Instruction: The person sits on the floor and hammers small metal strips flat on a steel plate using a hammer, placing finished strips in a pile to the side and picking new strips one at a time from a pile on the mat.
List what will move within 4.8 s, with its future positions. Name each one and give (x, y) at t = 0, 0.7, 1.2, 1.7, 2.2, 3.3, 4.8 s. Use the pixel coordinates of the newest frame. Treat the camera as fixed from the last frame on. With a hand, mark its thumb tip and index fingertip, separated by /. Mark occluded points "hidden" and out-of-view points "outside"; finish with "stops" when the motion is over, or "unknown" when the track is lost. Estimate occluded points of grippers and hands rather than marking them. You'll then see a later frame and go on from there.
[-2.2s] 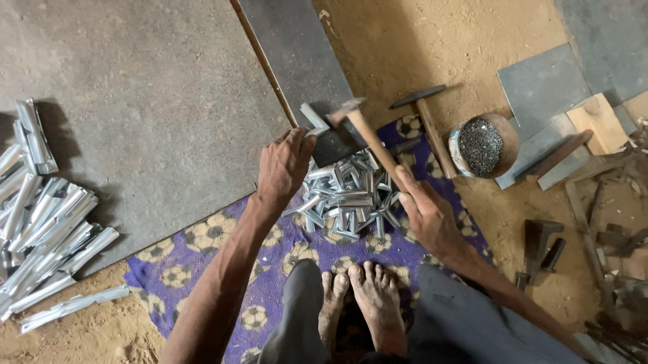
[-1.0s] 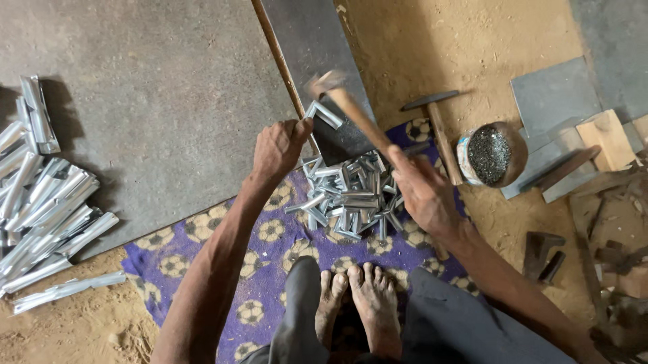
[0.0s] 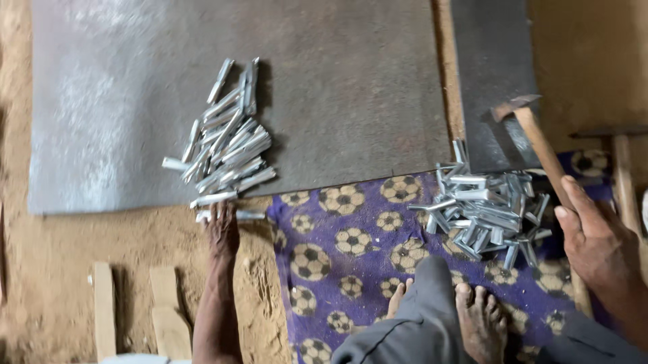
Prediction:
wooden-handled hammer: (545, 157) (534, 163) (528, 189) (547, 191) (536, 188) (520, 192) (527, 159)
folded metal strip: (246, 215) (345, 177) (461, 145) (467, 147) (466, 148) (461, 151) (525, 209)
left hand: (228, 216)/(235, 190) (328, 195)/(322, 194) (432, 158)/(427, 152) (448, 157)/(435, 164) (451, 158)/(442, 163) (449, 158)/(449, 177) (491, 226)/(496, 189)
right hand: (558, 211)/(568, 180) (540, 224)/(558, 188) (544, 245)/(547, 237) (563, 256)/(559, 259) (557, 244)/(559, 243) (545, 239)/(546, 244) (484, 225)/(482, 201)

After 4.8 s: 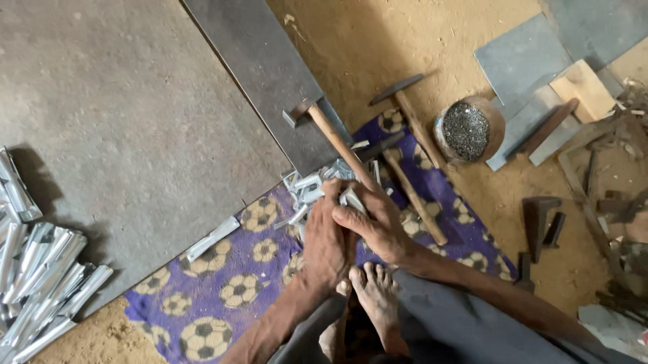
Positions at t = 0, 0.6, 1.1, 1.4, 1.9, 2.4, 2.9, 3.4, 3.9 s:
wooden-handled hammer: (341, 149) (341, 149) (373, 147) (360, 147) (375, 156) (363, 145) (352, 145) (370, 159) (368, 161)
folded metal strip: (347, 197) (308, 149) (298, 132) (297, 133) (303, 137) (302, 137) (302, 135) (288, 122) (292, 127)
left hand: (351, 205)/(337, 174) (301, 154)/(311, 165) (294, 143)/(300, 163) (294, 142)/(296, 167) (297, 156)/(297, 153) (302, 150)/(298, 155) (301, 148)/(298, 159) (282, 140)/(288, 152) (281, 134)/(277, 162)
right hand: (341, 212)/(333, 188) (344, 166)/(351, 124) (408, 191)/(411, 155) (402, 194)/(398, 161) (411, 199)/(406, 172) (401, 194)/(396, 164) (399, 192)/(392, 162) (404, 205)/(402, 178) (396, 198)/(395, 171)

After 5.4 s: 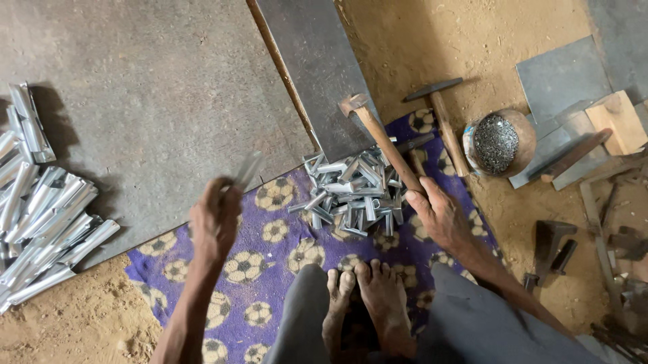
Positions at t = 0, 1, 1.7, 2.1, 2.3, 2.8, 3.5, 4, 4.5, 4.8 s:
wooden-handled hammer: (387, 148) (381, 152) (407, 143) (385, 153) (381, 153) (371, 138) (371, 138) (371, 138) (401, 137) (382, 141)
folded metal strip: (243, 174) (322, 135) (320, 130) (318, 133) (316, 128) (354, 177) (375, 187) (336, 145) (321, 120) (321, 120)
left hand: (231, 185)/(233, 182) (317, 145)/(312, 155) (317, 140)/(322, 160) (314, 139)/(321, 161) (311, 137)/(318, 156) (345, 179)/(333, 169) (376, 206)/(358, 168) (327, 153)/(341, 148) (311, 130)/(320, 146) (311, 132)/(319, 150)
right hand: (410, 195)/(416, 185) (416, 197)/(420, 194) (427, 192)/(429, 192) (415, 194)/(415, 196) (412, 196)/(414, 192) (377, 194)/(378, 167) (354, 198)/(348, 174) (372, 169)/(384, 128) (424, 192)/(434, 157) (417, 198)/(419, 167)

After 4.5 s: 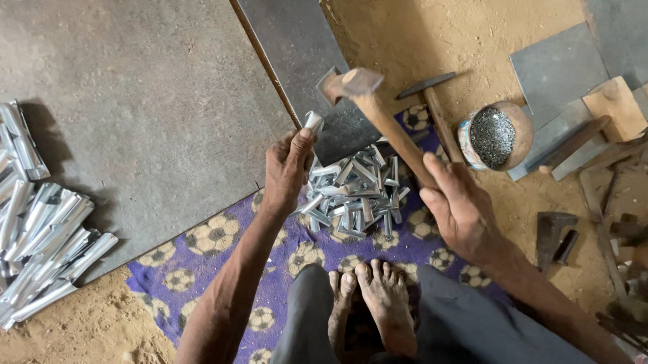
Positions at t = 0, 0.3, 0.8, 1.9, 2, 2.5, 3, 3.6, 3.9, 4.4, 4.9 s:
wooden-handled hammer: (395, 136) (376, 141) (400, 147) (372, 134) (381, 141) (395, 154) (387, 155) (360, 123) (379, 123) (388, 127) (385, 130)
folded metal strip: (313, 123) (313, 124) (319, 123) (320, 119) (318, 118) (316, 112) (317, 114) (322, 117) (351, 141) hidden hidden
bunch of shiny metal strips: (46, 233) (46, 233) (46, 233) (46, 233) (46, 233) (46, 233) (46, 233) (46, 233) (46, 233) (53, 225) (255, 132)
left hand: (305, 133)/(315, 147) (305, 134)/(314, 152) (313, 136)/(312, 133) (318, 131)/(317, 134) (316, 133)/(315, 135) (305, 116)/(295, 150) (304, 120)/(297, 148) (310, 125)/(303, 144) (327, 140)/(326, 158) (33, 223)/outside (237, 139)/(212, 122)
right hand: (421, 190)/(429, 155) (415, 196)/(415, 165) (425, 198)/(430, 170) (408, 187)/(408, 155) (409, 187)/(409, 160) (418, 199)/(419, 173) (412, 185)/(409, 168) (400, 169)/(397, 142) (406, 166)/(404, 139) (414, 173)/(412, 144) (411, 172)/(411, 146)

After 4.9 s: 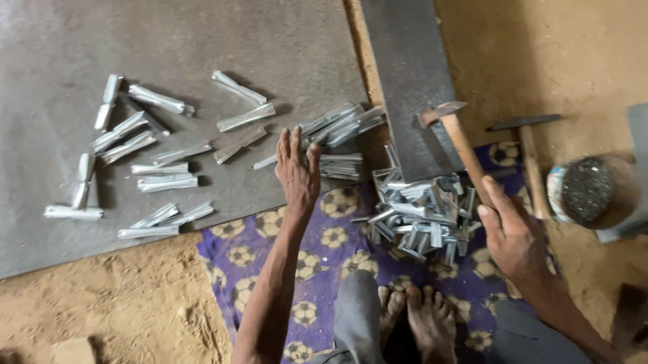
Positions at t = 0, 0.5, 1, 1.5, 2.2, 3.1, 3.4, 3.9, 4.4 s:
wooden-handled hammer: (469, 160) (470, 156) (468, 155) (466, 161) (470, 186) (468, 178) (477, 176) (445, 186) (464, 169)
bunch of shiny metal strips: (339, 136) (354, 134) stops
small bunch of metal strips: (167, 222) (165, 218) (306, 159) hidden hidden hidden hidden hidden hidden
folded metal strip: hidden hidden hidden (267, 163) (381, 170) (391, 153) (391, 153) (385, 155) (396, 172)
left hand: (316, 138)/(296, 118) (145, 191)/(114, 210) (304, 147)/(282, 123) (270, 166)/(263, 153) (370, 179)/(362, 189) (384, 160)/(376, 166) (379, 161)/(379, 177) (377, 160)/(381, 179) (379, 172)/(368, 174)
right hand: (484, 207)/(490, 181) (481, 203)/(489, 177) (481, 202)/(489, 178) (475, 207)/(481, 178) (476, 230)/(482, 230) (482, 228)/(486, 209) (488, 228)/(488, 215) (470, 235)/(474, 222) (462, 198)/(480, 171)

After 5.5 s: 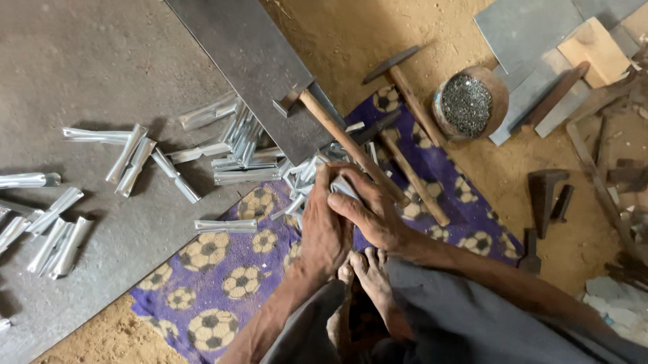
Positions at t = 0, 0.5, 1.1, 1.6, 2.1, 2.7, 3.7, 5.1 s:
wooden-handled hammer: (344, 140) (344, 140) (347, 117) (368, 105) (353, 134) (335, 110) (364, 137) (326, 103)
folded metal strip: (341, 185) (283, 134) (283, 111) (288, 114) (289, 114) (292, 111) (266, 95) (288, 114)
left hand: (351, 198)/(323, 163) (278, 138)/(291, 146) (276, 120)/(286, 136) (285, 133)/(286, 126) (291, 135)/(291, 132) (293, 127)/(291, 135) (245, 96)/(257, 116) (272, 119)/(270, 150)
right hand: (335, 197)/(327, 170) (342, 142)/(358, 95) (388, 161)/(382, 123) (408, 159)/(408, 125) (393, 174)/(385, 146) (378, 152)/(366, 120) (393, 175)/(391, 149) (364, 141)/(355, 113)

